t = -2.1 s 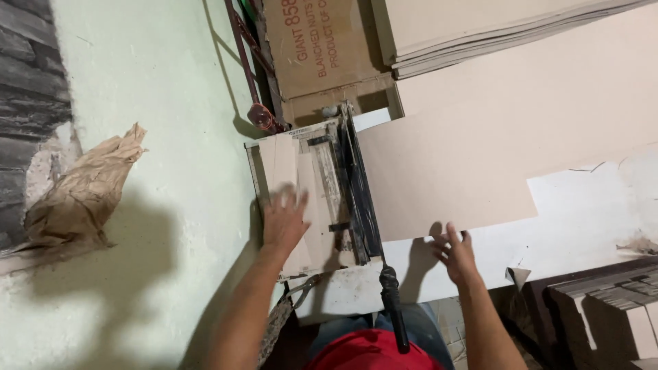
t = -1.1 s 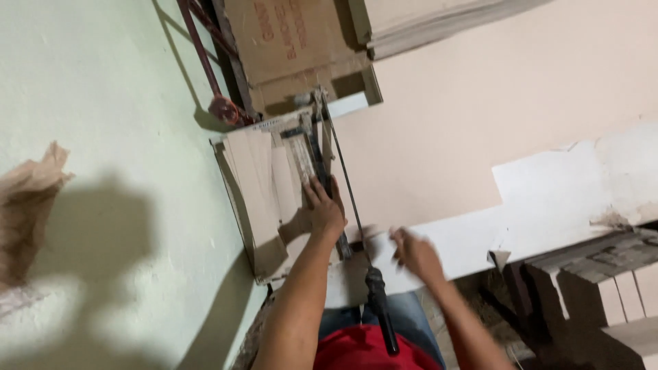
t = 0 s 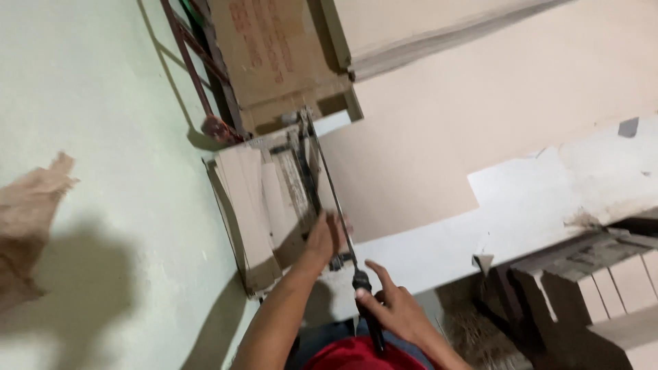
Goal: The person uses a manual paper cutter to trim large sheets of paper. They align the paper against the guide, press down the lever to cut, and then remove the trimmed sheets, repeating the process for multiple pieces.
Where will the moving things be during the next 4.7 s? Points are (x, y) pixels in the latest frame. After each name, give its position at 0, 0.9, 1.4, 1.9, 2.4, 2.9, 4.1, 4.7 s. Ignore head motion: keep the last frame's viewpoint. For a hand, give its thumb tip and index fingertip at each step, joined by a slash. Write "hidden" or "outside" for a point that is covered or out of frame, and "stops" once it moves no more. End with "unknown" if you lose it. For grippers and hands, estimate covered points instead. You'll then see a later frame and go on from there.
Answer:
paper cutter lever with black handle: (354, 259) (355, 261) (351, 248) (352, 242) (356, 259) stops
shorter beige paper sheet: (399, 175) (394, 178) (386, 177) (393, 177) (393, 177) (397, 192) (381, 179) (386, 179)
narrow beige paper strip: (327, 195) (251, 205) (251, 205) (251, 205) (251, 205) hidden hidden hidden
narrow beige paper strip: hidden hidden hidden (327, 191) (324, 203) (254, 208) (254, 204) hidden
narrow beige paper strip: hidden hidden hidden hidden hidden hidden (327, 193) (254, 206)
left hand: (336, 247)/(345, 230) (330, 240)/(325, 206) (338, 242)/(321, 199) (329, 239)/(324, 198) (349, 248)/(346, 251) (273, 260)/(282, 241) (333, 240)/(333, 200) (268, 259)/(272, 255)
right hand: (360, 292)/(367, 262) (398, 230)/(397, 239) (345, 317)/(367, 267) (366, 302)/(368, 269) (381, 281)/(378, 266) (423, 232)/(425, 241) (360, 306)/(371, 268) (408, 226)/(417, 232)

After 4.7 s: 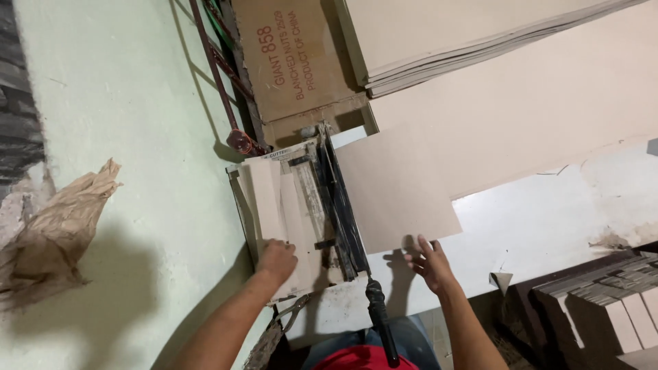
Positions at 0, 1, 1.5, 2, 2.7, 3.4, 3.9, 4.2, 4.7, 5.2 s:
paper cutter lever with black handle: (367, 267) (364, 260) (366, 254) (368, 267) (368, 267) (362, 251) (361, 247) (365, 269) stops
shorter beige paper sheet: (397, 189) (381, 194) (388, 192) (388, 192) (381, 196) (373, 196) (378, 194) (378, 194) (382, 197) (368, 200)
narrow beige paper strip: hidden hidden (341, 205) (332, 213) (272, 213) (272, 213) (272, 213) (272, 213) hidden hidden
narrow beige paper strip: hidden hidden hidden hidden hidden hidden (336, 201) (339, 209) (268, 212) (269, 213)
left hand: (280, 264)/(285, 260) (344, 250)/(335, 205) (345, 245)/(335, 206) (354, 271)/(349, 272) (340, 249)/(337, 216) (344, 255)/(334, 207) (341, 250)/(336, 206) (349, 249)/(350, 248) (291, 281)/(294, 258) (356, 244)/(338, 207)
right hand: (418, 236)/(428, 243) (364, 317)/(375, 275) (383, 305)/(378, 274) (400, 271)/(398, 268) (398, 248)/(395, 256) (370, 309)/(377, 275) (370, 307)/(378, 274) (383, 297)/(384, 272) (418, 241)/(417, 240) (401, 245)/(399, 247)

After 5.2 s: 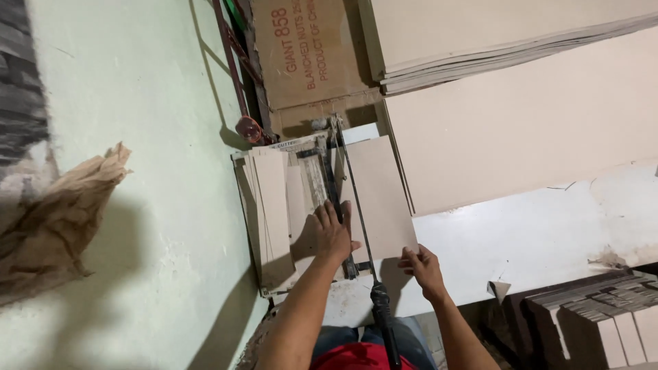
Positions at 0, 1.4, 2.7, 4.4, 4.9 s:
narrow beige paper strip: hidden (336, 215) (270, 201) stops
narrow beige paper strip: hidden hidden hidden (347, 197) (320, 212)
left hand: (361, 244)/(345, 205) (351, 266)/(356, 267) (357, 235)/(341, 195) (357, 241)/(347, 195) (327, 268)/(326, 273)
right hand: (405, 248)/(403, 249) (401, 253)/(410, 242) (393, 235)/(395, 227) (366, 302)/(380, 272) (376, 245)/(397, 219)

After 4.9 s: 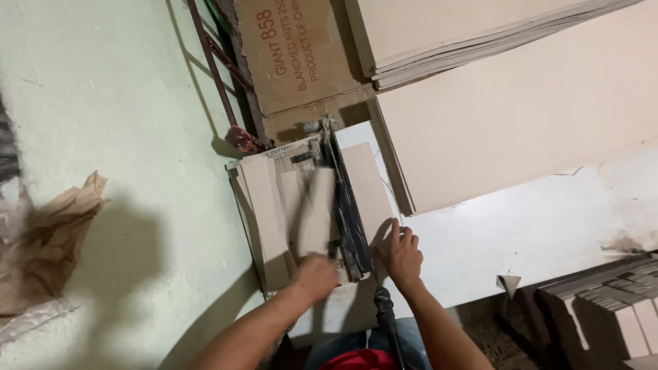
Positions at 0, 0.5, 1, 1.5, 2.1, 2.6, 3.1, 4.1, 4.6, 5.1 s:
paper cutter lever with black handle: (375, 274) (375, 274) (375, 274) (375, 271) (373, 270) (376, 271) (376, 271) (376, 271) (372, 251) (373, 274)
shorter beige paper sheet: (368, 197) (369, 199) (353, 203) (360, 199) (363, 196) (360, 199) (371, 197) (346, 201) (346, 202) (345, 227)
narrow beige paper strip: (318, 218) (274, 213) (272, 211) (272, 211) (272, 211) hidden hidden hidden hidden hidden
narrow beige paper strip: hidden hidden hidden hidden (345, 201) (280, 213) (268, 199) (264, 213) stops
left hand: (329, 274)/(328, 279) (285, 263)/(292, 257) (352, 249)/(341, 213) (353, 250)/(335, 221) (351, 239)/(360, 212) (310, 272)/(310, 270) (281, 215)/(248, 196) (355, 244)/(338, 203) (358, 246)/(341, 201) (364, 271)/(360, 277)
right hand: (377, 248)/(397, 220) (392, 231)/(394, 227) (374, 229)/(378, 226) (367, 296)/(389, 257) (372, 304)/(384, 279) (370, 237)/(384, 223) (387, 234)/(387, 221) (381, 266)/(385, 247) (379, 309)/(385, 274) (392, 262)/(384, 246)

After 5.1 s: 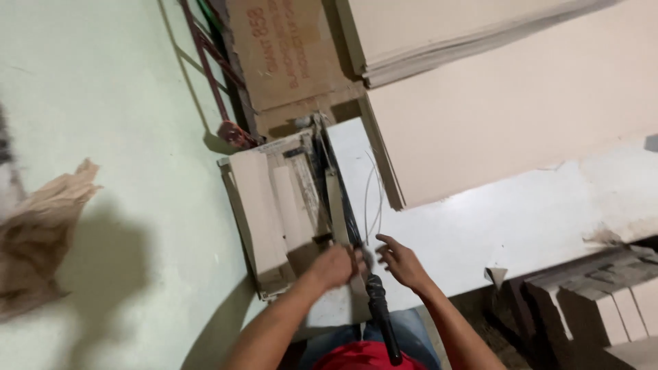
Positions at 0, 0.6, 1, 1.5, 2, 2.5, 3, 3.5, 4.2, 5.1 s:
shorter beige paper sheet: (337, 218) (287, 272) (248, 215) (265, 205) (269, 204) (269, 202) (257, 209) (255, 206) (262, 215) (262, 215)
long beige paper sheet: (519, 105) (519, 105) (519, 105) (519, 105) (519, 105) (519, 105) (519, 105) (519, 105) (588, 96) (582, 79)
left hand: (356, 262)/(352, 268) (320, 279)/(323, 274) (239, 216)/(241, 212) (295, 219)/(243, 211) (284, 233)/(293, 210) (281, 235)/(291, 219) (277, 240)/(260, 217) (276, 244)/(241, 222) (432, 206)/(412, 182) (422, 187)/(414, 186)
right hand: (383, 251)/(375, 236) (361, 267)/(352, 246) (450, 300)/(449, 285) (469, 337)/(470, 329) (477, 349)/(480, 340) (477, 346)/(479, 340) (465, 338)/(466, 327) (484, 358)/(485, 347) (476, 210)/(477, 189) (488, 211)/(482, 188)

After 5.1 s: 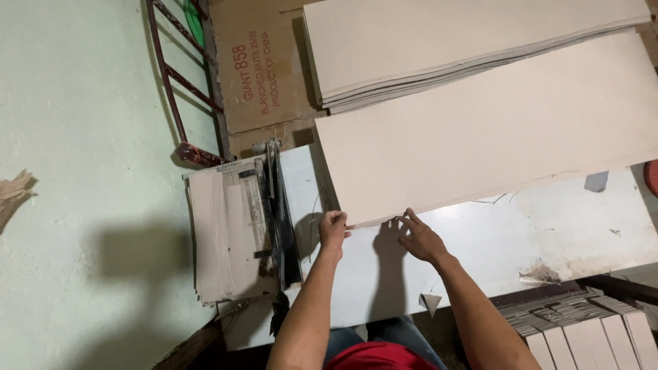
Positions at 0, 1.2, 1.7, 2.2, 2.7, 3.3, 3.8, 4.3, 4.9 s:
long beige paper sheet: (491, 125) (492, 133) (484, 168) (465, 215) (439, 205) (391, 203) (371, 196) (357, 194) (347, 193)
left hand: (345, 214)/(342, 213) (359, 194)/(359, 195) (351, 266)/(353, 249) outside (140, 259)/(206, 248) (260, 260)/(257, 245) (277, 251)/(270, 217) (275, 251)/(271, 212) (281, 260)/(283, 258)
right hand: (400, 241)/(400, 220) (395, 236)/(397, 220) (442, 229)/(426, 229) (400, 265)/(417, 277) (392, 269)/(401, 279) (334, 265)/(335, 278) (331, 254)/(329, 266) (262, 326)/(285, 286) (264, 304)/(286, 284)

